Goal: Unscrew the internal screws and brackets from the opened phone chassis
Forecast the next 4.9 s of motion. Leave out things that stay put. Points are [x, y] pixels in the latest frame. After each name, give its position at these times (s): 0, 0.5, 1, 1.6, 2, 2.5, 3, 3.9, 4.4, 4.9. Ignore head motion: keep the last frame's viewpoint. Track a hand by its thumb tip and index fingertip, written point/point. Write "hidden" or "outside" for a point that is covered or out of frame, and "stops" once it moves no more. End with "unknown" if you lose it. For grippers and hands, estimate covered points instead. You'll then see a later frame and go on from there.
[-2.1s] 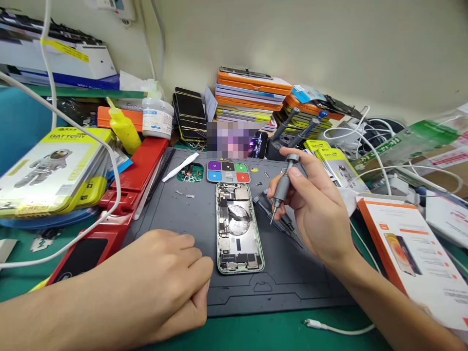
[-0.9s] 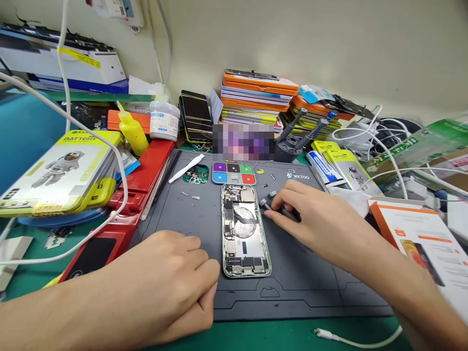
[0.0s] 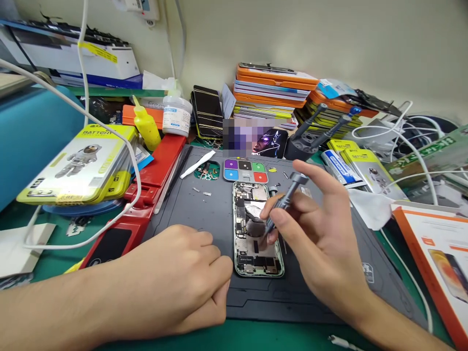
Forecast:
blue-gray precision screwdriver: [282, 204] [267, 226] [264, 233] [257, 254] [257, 258] [257, 249] [256, 247] [311, 240] hidden [324, 239]
left hand: [218, 273]/[207, 288] [221, 272]/[208, 287] [221, 272]/[208, 284] [221, 277]/[209, 287] [223, 276]/[210, 286] [222, 277]/[209, 287] [230, 273]/[214, 281] [234, 262]/[230, 263] [197, 193]/[192, 197] [183, 209]/[181, 215]
right hand: [279, 208]/[292, 166] [263, 241]/[280, 196] [265, 250]/[274, 206] [261, 260]/[249, 232] [267, 266]/[245, 237] [279, 263]/[264, 226] [264, 261]/[265, 217] [293, 244]/[277, 234] [293, 236]/[334, 188] [286, 242]/[315, 191]

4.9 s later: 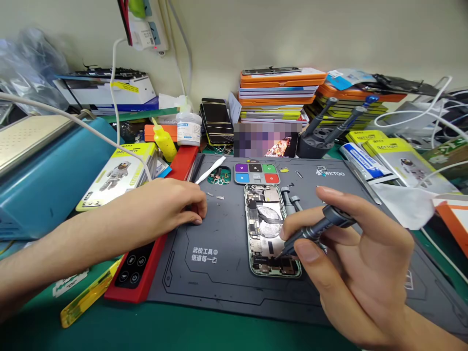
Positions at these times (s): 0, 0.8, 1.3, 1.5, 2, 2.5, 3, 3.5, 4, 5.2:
blue-gray precision screwdriver: [313, 232] [288, 215] [291, 235] [291, 236] [288, 238] [285, 236] [283, 241] [287, 243] stops
left hand: [199, 213]/[198, 218] [213, 208]/[215, 211] [244, 259]/[249, 253] [243, 261]/[249, 257] [244, 261]/[252, 254] [243, 261]/[251, 255] [243, 263]/[251, 255] [244, 264]/[250, 255] [245, 262]/[251, 255] [243, 259]/[251, 253]
right hand: [297, 242]/[316, 190] [282, 216]/[270, 211] [264, 229]/[260, 240] [265, 231]/[260, 242] [265, 235]/[263, 249] [266, 238]/[261, 247] stops

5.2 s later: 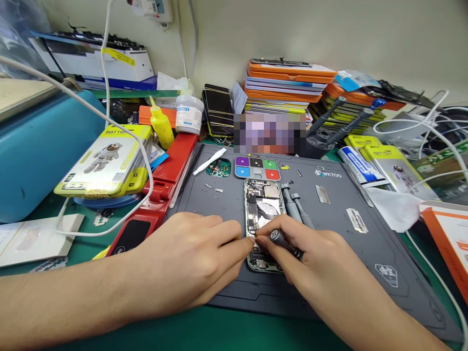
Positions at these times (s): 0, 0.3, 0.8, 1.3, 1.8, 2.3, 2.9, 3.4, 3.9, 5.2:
blue-gray precision screwdriver: [284, 242] [284, 242] [284, 240] [283, 238] [283, 237] [285, 237] [283, 234] [282, 233] [283, 234] [327, 204]
left hand: [243, 255]/[250, 249] [243, 255]/[249, 247] [241, 254]/[242, 251] [242, 254]/[245, 250] [239, 253]/[245, 250] [239, 254]/[242, 251] [238, 252]/[241, 252] [239, 252]/[241, 253] [240, 254]/[243, 251] [223, 235]/[246, 238]
right hand: [266, 235]/[258, 240] [266, 236]/[261, 242] [268, 235]/[258, 239] [267, 233]/[257, 238] [266, 231]/[257, 239] [266, 232]/[259, 239] [265, 231]/[259, 241] [265, 229]/[259, 238] [264, 231]/[258, 241] [335, 173]/[304, 171]

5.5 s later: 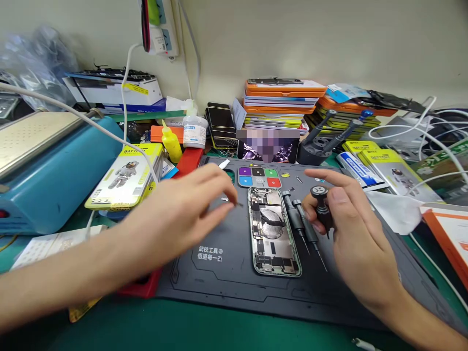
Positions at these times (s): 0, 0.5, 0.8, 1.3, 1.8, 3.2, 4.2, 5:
blue-gray precision screwdriver: [322, 208] [319, 213] [321, 215] [324, 198] [316, 197] [283, 239] [274, 247] [271, 245]
small square metal bracket: [238, 204] [201, 213] stops
left hand: [227, 206]/[232, 207] [202, 204]/[204, 212] [206, 204]/[205, 211] [251, 258]/[257, 254] [252, 270]/[260, 264] [248, 262]/[241, 268] [248, 264]/[248, 264] [248, 263]/[247, 263]
right hand: [329, 184]/[304, 174] [330, 192]/[302, 179] [330, 198]/[303, 180] [320, 198]/[321, 160] [310, 192]/[309, 174] [275, 254]/[289, 220] [283, 264]/[266, 226] [282, 262]/[271, 221]

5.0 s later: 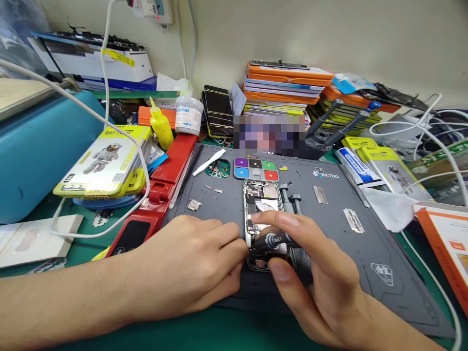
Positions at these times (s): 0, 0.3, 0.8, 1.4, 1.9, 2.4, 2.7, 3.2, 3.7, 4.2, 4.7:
blue-gray precision screwdriver: [269, 241] [269, 243] [295, 240] [323, 218] [318, 223] [313, 219] [312, 219] [317, 194] [313, 198] [316, 197] [307, 202]
left hand: [241, 259]/[240, 258] [242, 258]/[242, 255] [246, 253]/[243, 249] [240, 252]/[229, 267] stops
right hand: [279, 259]/[274, 215] [270, 262]/[275, 219] [276, 257]/[311, 210] [312, 192]/[307, 187] [290, 197]/[302, 207] [282, 202]/[296, 205] [285, 203]/[296, 207] [300, 201]/[304, 197] [301, 204]/[300, 199] [302, 201]/[298, 192] [290, 203]/[297, 171]

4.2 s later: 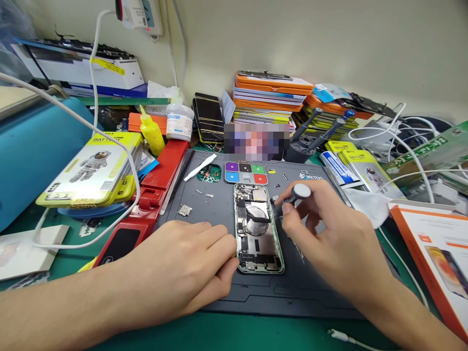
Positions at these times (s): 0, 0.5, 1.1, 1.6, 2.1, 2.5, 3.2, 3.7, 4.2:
gray thick-handled screwdriver: [297, 248] [297, 248] [297, 248] [297, 248] [291, 223] [300, 210] [292, 223] [276, 232] [267, 251]
blue-gray precision screwdriver: [294, 199] [287, 203] [280, 209] [298, 201] stops
right hand: [286, 202]/[283, 194] [276, 205]/[281, 175] [277, 212]/[272, 201] [281, 207]/[297, 216] [283, 198]/[296, 211] [306, 184]/[290, 200] [279, 229]/[301, 187] [261, 240]/[277, 205] [255, 263]/[265, 230]

